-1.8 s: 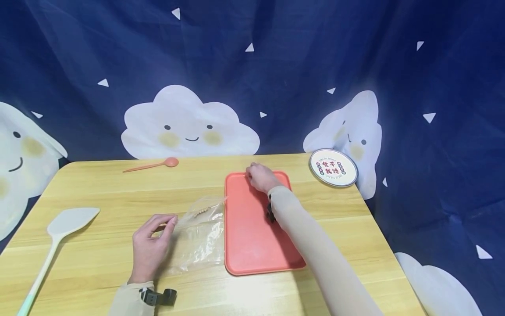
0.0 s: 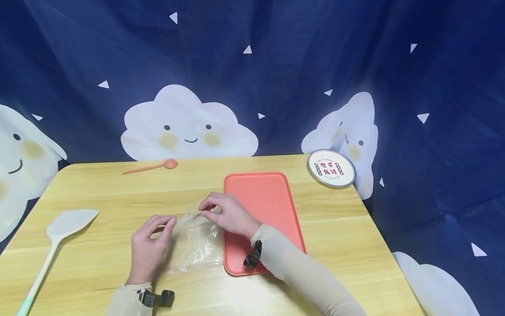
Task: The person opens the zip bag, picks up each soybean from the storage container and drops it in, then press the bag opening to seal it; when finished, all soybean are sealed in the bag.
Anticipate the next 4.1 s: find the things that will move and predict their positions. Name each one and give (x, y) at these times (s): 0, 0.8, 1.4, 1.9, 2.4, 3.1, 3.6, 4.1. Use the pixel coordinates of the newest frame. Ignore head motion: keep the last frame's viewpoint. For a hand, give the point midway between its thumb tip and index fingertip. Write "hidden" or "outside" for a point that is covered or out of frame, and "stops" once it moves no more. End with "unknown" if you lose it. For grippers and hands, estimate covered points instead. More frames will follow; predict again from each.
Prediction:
soybean: (245, 177) hidden hidden hidden (247, 177) (234, 187) (213, 201) (199, 209)
right hand: (198, 213) (219, 187) (241, 176) (242, 181) (245, 179) (232, 188) (211, 202) (197, 210)

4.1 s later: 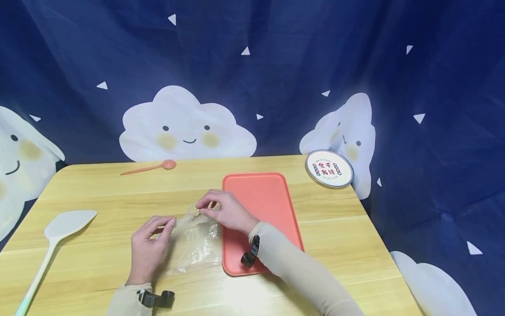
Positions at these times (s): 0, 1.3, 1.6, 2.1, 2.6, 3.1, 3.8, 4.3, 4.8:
clear plastic zip bag: (195, 241) (186, 243) (198, 229) (237, 215) (232, 248) (237, 246) (230, 247) (218, 242) (216, 239)
left hand: (171, 222) (149, 211) (152, 204) (192, 211) (219, 216) (219, 222) (208, 224) (178, 215) (172, 212)
right hand: (196, 210) (222, 195) (240, 185) (276, 178) (235, 206) (227, 223) (226, 221) (251, 207) (259, 206)

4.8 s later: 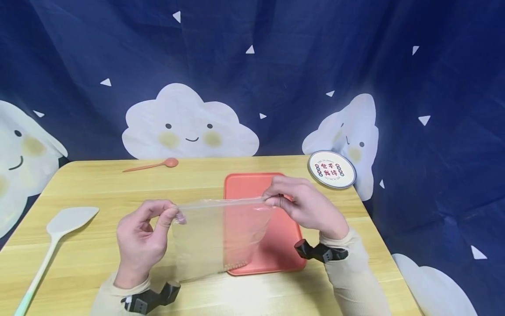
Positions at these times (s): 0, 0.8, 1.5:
clear plastic zip bag: (219, 238) (204, 234) (186, 230)
left hand: (175, 210) (151, 205) (150, 181)
right hand: (262, 206) (252, 208) (215, 179)

